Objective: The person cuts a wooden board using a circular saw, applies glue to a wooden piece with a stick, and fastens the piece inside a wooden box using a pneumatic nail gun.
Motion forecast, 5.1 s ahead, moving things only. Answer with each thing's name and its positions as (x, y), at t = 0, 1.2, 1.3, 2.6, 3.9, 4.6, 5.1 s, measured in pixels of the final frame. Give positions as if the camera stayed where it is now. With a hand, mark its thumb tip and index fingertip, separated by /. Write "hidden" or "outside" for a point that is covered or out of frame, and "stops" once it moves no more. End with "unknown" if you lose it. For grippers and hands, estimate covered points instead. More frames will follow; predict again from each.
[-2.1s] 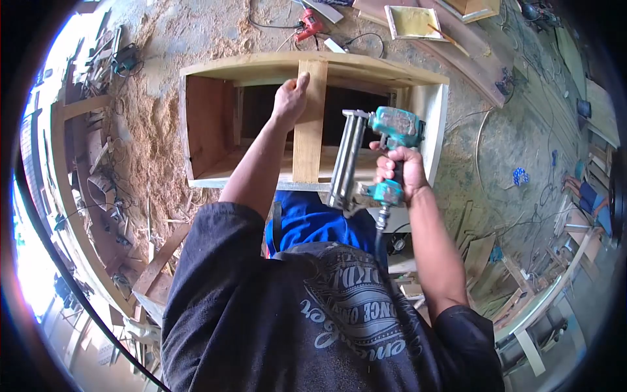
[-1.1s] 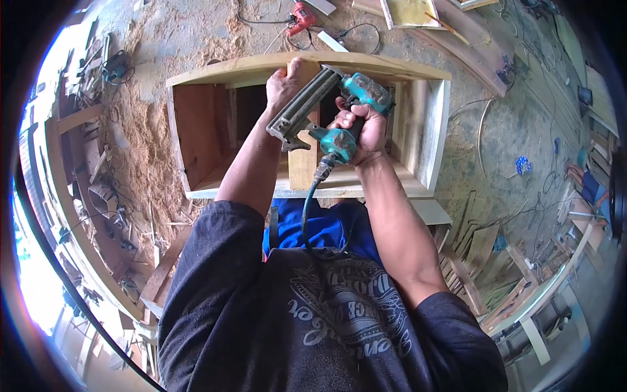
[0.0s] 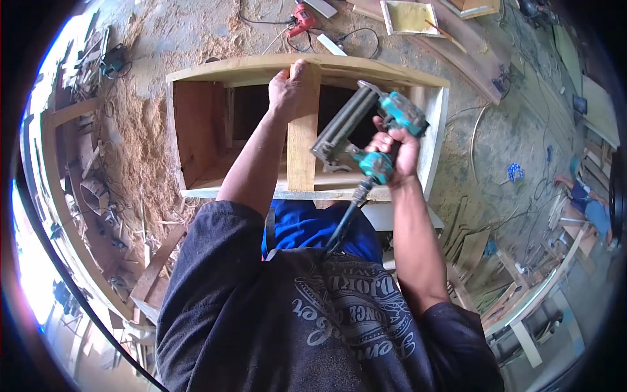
teal pneumatic nail gun: (380, 127) (230, 99) (232, 98) (227, 109) (248, 168) (261, 172) (287, 184)
light wooden slat: (303, 127) (250, 153) (250, 154) (247, 156) (263, 196) (263, 196) (260, 148)
left hand: (302, 62)/(303, 71) (306, 142)/(296, 140) (306, 142)/(296, 140) (304, 143)/(296, 140) (193, 167)/(185, 162) (205, 160)/(201, 154) (283, 168)/(287, 171)
right hand: (394, 132)/(378, 120) (234, 90)/(242, 84) (236, 89)/(244, 85) (228, 96)/(235, 89) (250, 172)/(260, 171) (268, 189)/(277, 183) (297, 207)/(301, 201)

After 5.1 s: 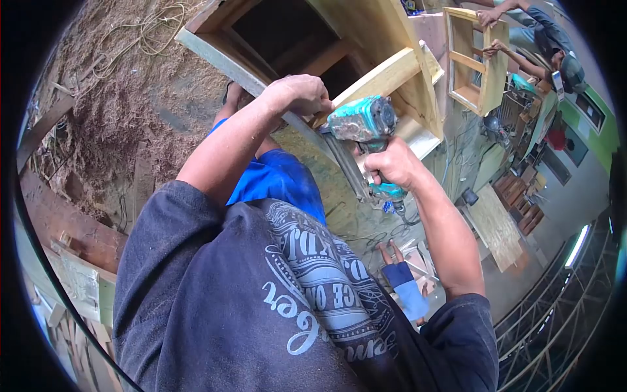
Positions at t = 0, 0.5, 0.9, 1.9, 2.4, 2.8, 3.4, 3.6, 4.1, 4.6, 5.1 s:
teal pneumatic nail gun: (362, 135) (368, 140) (365, 141) (367, 149) (431, 103) (433, 97) (436, 105) (442, 109) (436, 114) (432, 109) (429, 109)
light wooden slat: (370, 86) (373, 88) (373, 91) (383, 94) (394, 90) (397, 84) (398, 84) (398, 85) (398, 84) (399, 85) hidden
left hand: (329, 108)/(320, 110) (330, 107)/(316, 111) (331, 106)/(317, 113) (332, 107)/(320, 107) (396, 95)/(371, 76) stops
right hand: (367, 164)/(363, 159) (372, 167)/(367, 161) (370, 168)/(364, 160) (374, 176)/(370, 171) (432, 126)/(438, 114) (425, 117)/(429, 111) (425, 121)/(427, 127) (425, 121)/(427, 128) (420, 135)/(426, 136) (419, 126)/(421, 131) (419, 125)/(423, 122)

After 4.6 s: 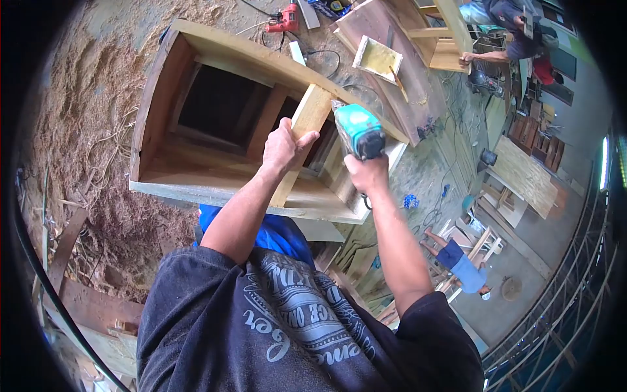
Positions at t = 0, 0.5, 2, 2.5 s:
teal pneumatic nail gun: (360, 133) (357, 134) (338, 130) (332, 126)
right hand: (352, 159)/(356, 161) (351, 157)/(355, 151) (349, 150)/(351, 134) (343, 145)/(346, 131)

